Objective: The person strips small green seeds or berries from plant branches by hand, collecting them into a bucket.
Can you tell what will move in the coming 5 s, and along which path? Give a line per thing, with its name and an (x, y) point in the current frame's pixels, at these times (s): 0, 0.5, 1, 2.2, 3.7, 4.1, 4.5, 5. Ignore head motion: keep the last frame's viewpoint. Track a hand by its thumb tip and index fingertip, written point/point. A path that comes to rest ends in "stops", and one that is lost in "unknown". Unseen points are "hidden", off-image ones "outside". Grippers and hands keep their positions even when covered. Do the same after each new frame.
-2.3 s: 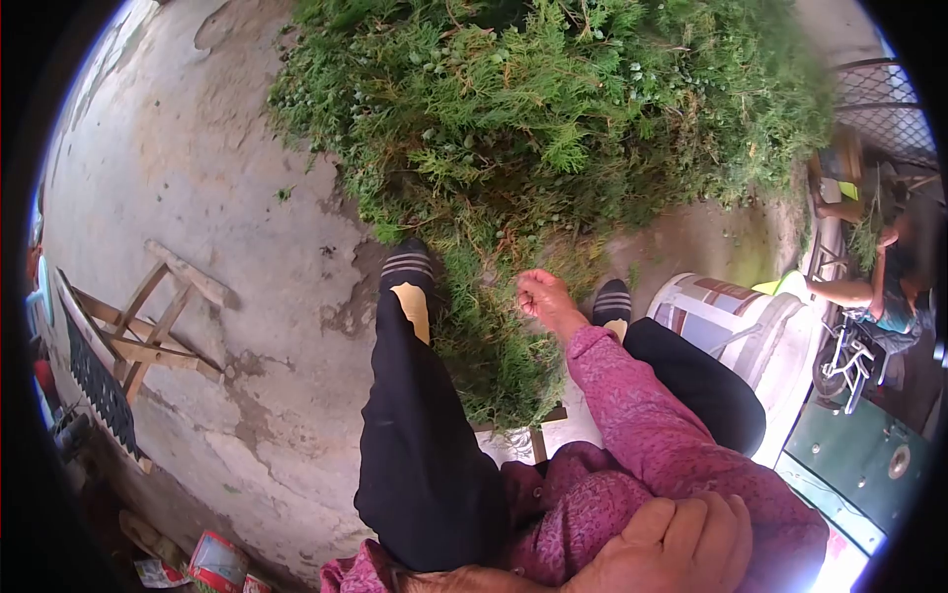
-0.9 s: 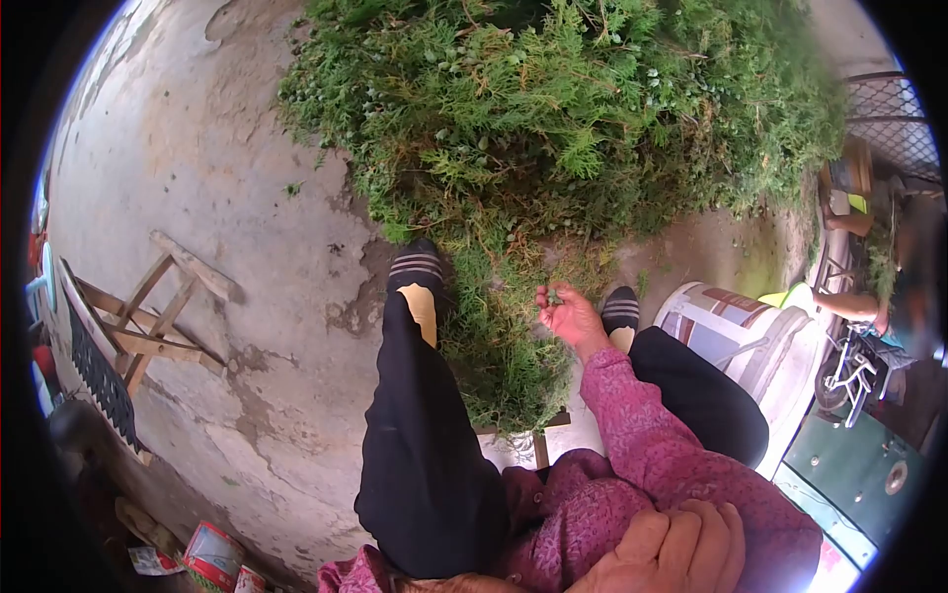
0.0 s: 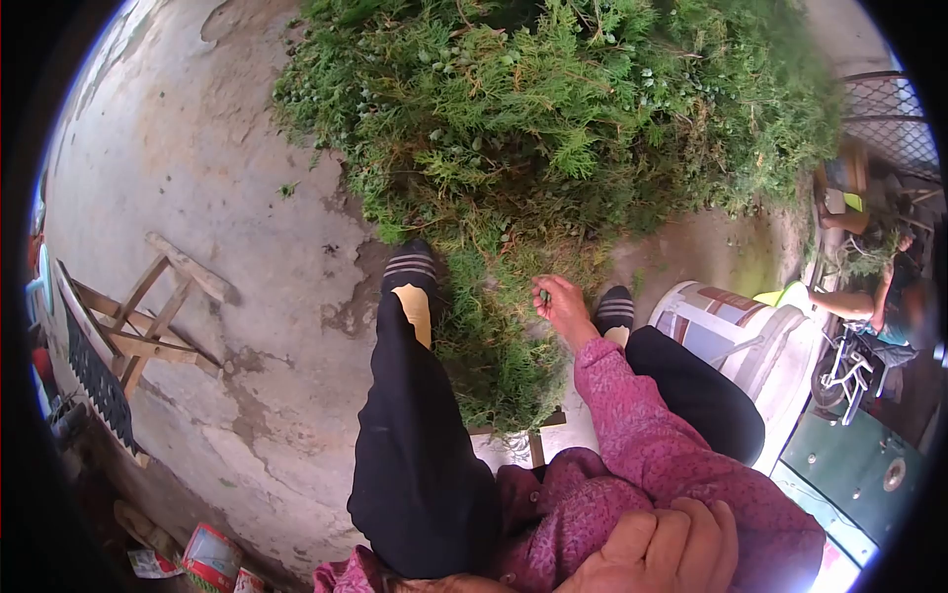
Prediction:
small green cypress sprig: (542, 295) (601, 274) (755, 391) (798, 372) hidden hidden hidden hidden
right hand: (540, 279)/(536, 282) (613, 276)/(606, 279) (769, 414)/(749, 398) (797, 386)/(779, 372) (808, 331)/(814, 321) (766, 290)/(765, 274) (663, 298)/(663, 297) (646, 253)/(650, 240)

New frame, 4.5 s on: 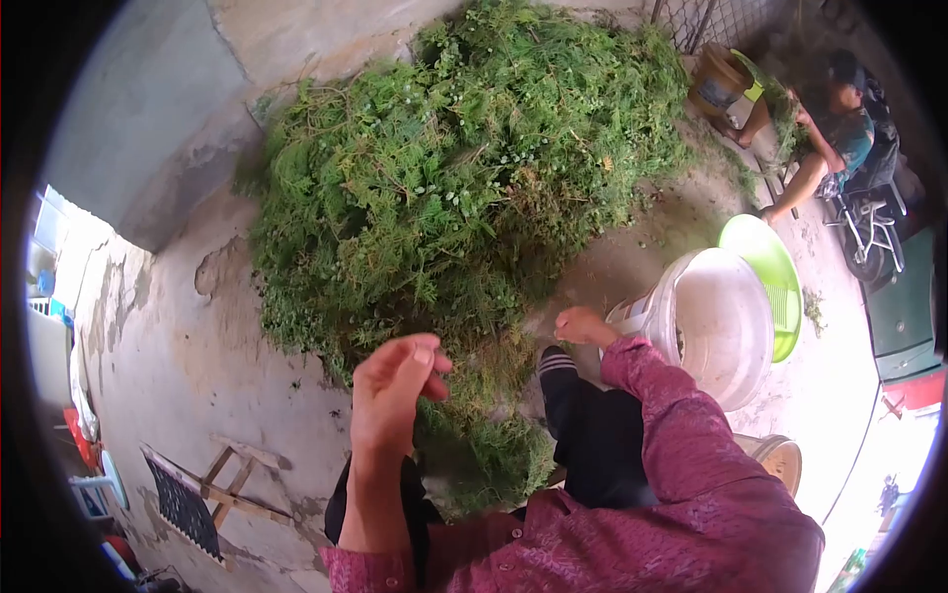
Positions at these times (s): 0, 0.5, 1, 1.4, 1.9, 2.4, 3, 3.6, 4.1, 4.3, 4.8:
green cypress sprig: hidden hidden (542, 285) (530, 293) (503, 329) (439, 340) (475, 343) (436, 367) (440, 364) (445, 360) (415, 347)
left hand: (424, 350)/(435, 344) (485, 398)/(486, 388) (501, 390)/(494, 393) (508, 391)/(498, 385) (472, 367)/(463, 311) (455, 359)/(464, 351) (476, 351)/(487, 355) (433, 359)/(447, 374) (437, 346)/(453, 362) (441, 343)/(453, 364) (410, 335)/(424, 349)
right hand: (557, 338)/(563, 336) (541, 313)/(544, 300) (550, 288)/(554, 283) (533, 305)/(535, 306) (533, 335)/(527, 332) (467, 315)/(464, 317) (490, 296)/(482, 300) (482, 305)/(478, 305) (459, 347)/(455, 343) (460, 337)/(460, 325) (466, 324)/(459, 323)

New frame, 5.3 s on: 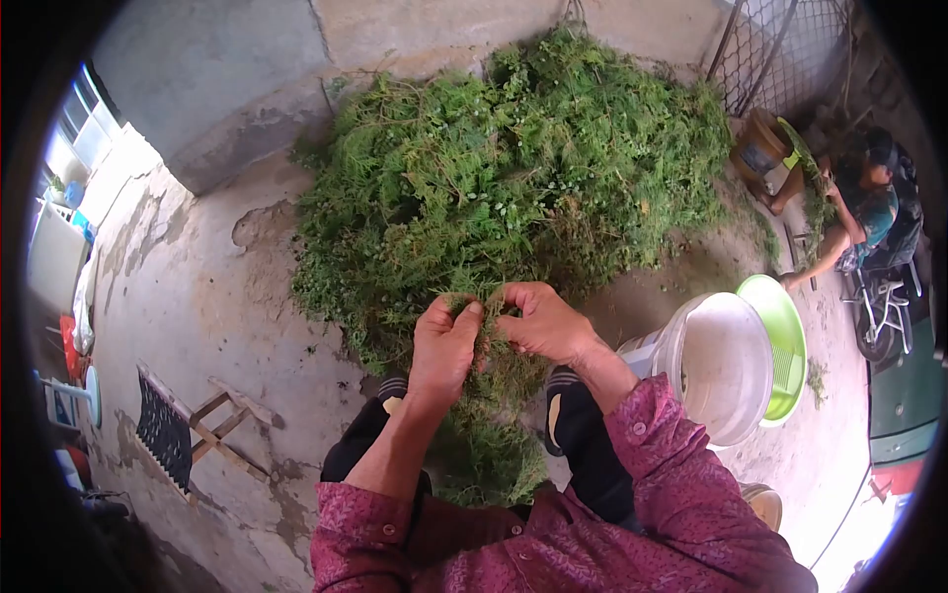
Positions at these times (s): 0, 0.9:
left hand: (473, 304)/(479, 303) (500, 349)/(493, 340)
right hand: (493, 323)/(490, 320) (709, 305)/(714, 301)

